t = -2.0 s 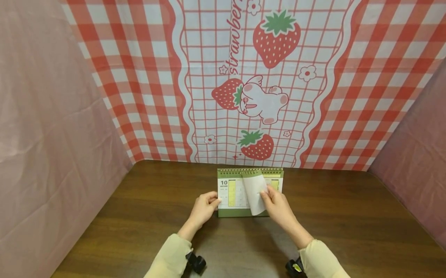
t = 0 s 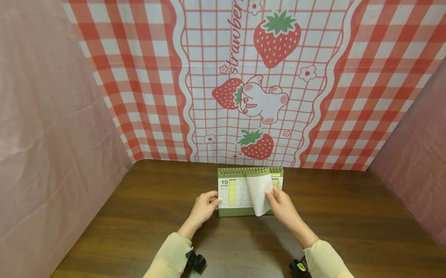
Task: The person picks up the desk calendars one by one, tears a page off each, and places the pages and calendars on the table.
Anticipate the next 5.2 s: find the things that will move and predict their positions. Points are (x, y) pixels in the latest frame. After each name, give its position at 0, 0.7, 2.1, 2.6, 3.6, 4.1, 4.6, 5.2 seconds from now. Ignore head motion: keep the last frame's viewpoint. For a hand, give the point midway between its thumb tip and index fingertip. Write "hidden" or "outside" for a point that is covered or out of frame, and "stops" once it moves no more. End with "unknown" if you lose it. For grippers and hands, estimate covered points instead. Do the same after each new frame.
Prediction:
white calendar page with green edge: (259, 192) (260, 192) (262, 191) (265, 192) (266, 192) (268, 193) (270, 192) (272, 194)
right hand: (268, 190) (268, 192) (273, 190) (274, 191) (277, 191) (279, 192) (283, 191) (284, 193)

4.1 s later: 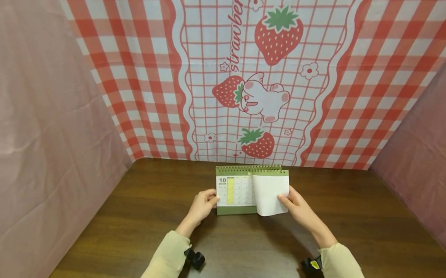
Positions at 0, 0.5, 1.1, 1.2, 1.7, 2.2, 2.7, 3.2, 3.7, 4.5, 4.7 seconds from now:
white calendar page with green edge: (269, 192) (270, 191) (273, 194) (273, 194) (275, 194) (276, 194) (279, 193) stops
right hand: (280, 191) (284, 190) (285, 193) (285, 193) (286, 194) (288, 196) (292, 194) (293, 196) (296, 195) (297, 190) (297, 189)

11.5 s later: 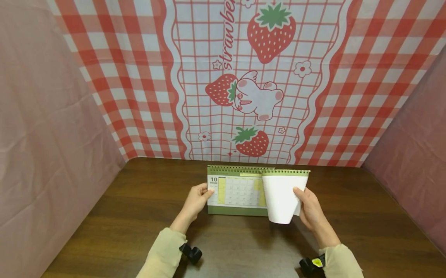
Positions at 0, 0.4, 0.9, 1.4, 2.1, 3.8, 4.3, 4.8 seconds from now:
white calendar page with green edge: hidden (286, 196) (283, 196) (282, 196) (282, 196) (283, 199) (290, 193) (296, 191)

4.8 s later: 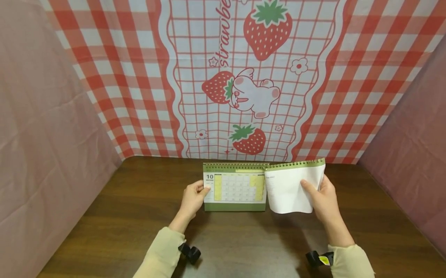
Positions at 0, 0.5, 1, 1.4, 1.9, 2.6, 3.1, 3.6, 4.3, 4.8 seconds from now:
green spiral desk calendar: (236, 187) (236, 187) (234, 186) (234, 187) (234, 186) (235, 187) (236, 187) (233, 186) (222, 182) (222, 181)
white calendar page with green edge: (293, 188) (295, 188) (297, 188) (298, 189) (297, 188) (293, 190) (286, 193) (298, 194) (314, 195) (312, 190)
left hand: (215, 185) (215, 184) (214, 184) (214, 183) (214, 184) (214, 184) (215, 185) (210, 184) (203, 180) (203, 180)

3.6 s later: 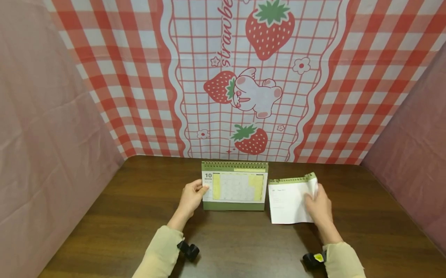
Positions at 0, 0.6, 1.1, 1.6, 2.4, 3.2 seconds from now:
green spiral desk calendar: (234, 186) (223, 182) (223, 181) (226, 182) (230, 184) (231, 185)
white calendar page with green edge: (301, 195) (316, 196) (315, 191) (315, 198) (313, 204) hidden

